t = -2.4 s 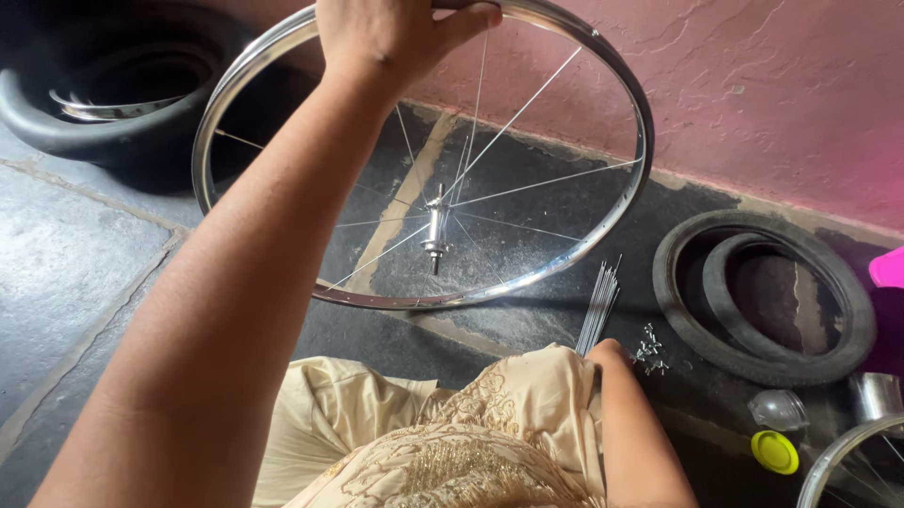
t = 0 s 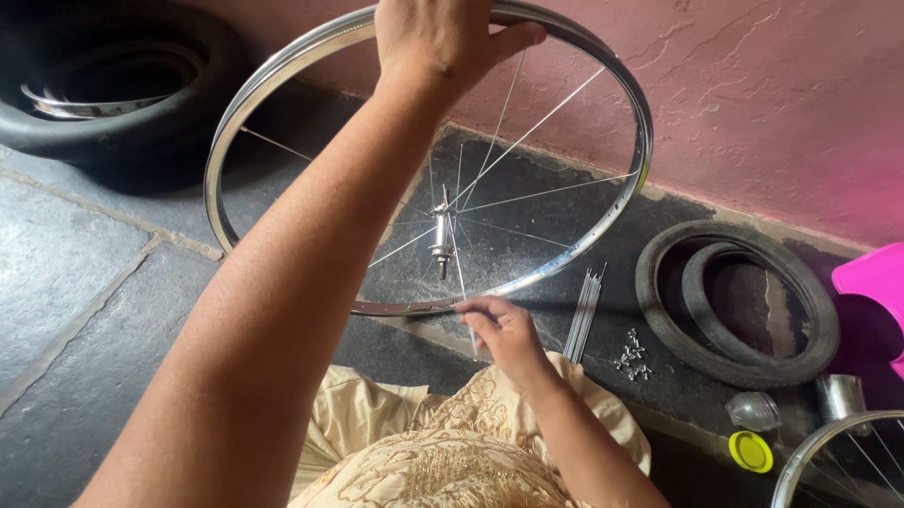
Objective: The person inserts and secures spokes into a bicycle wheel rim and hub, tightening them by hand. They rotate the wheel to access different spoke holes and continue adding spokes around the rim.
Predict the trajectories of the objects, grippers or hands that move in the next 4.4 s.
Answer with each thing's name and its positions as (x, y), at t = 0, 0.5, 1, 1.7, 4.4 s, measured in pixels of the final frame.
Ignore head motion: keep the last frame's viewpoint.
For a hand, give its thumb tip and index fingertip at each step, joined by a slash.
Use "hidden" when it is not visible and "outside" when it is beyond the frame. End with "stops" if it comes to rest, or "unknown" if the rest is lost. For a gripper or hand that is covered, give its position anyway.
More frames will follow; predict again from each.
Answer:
partly laced chrome bicycle wheel: hidden (439, 160) (449, 164) (461, 169) hidden
right hand: (465, 319)/(458, 307) (494, 271)/(514, 250) (556, 363)/(574, 360) (569, 361)/(571, 362) (474, 359)/(464, 335)

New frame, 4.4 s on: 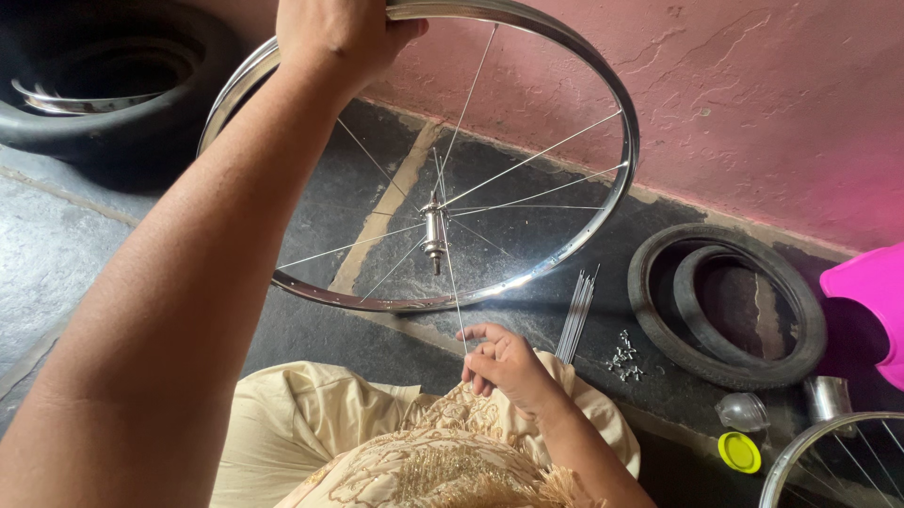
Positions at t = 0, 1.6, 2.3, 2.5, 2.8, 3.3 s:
thin metal spoke: hidden (602, 311) (462, 329) (461, 325) (465, 324) (459, 319)
right hand: (467, 360)/(458, 336) (583, 327)/(580, 333) (476, 403)/(469, 388) (467, 375)/(462, 360) stops

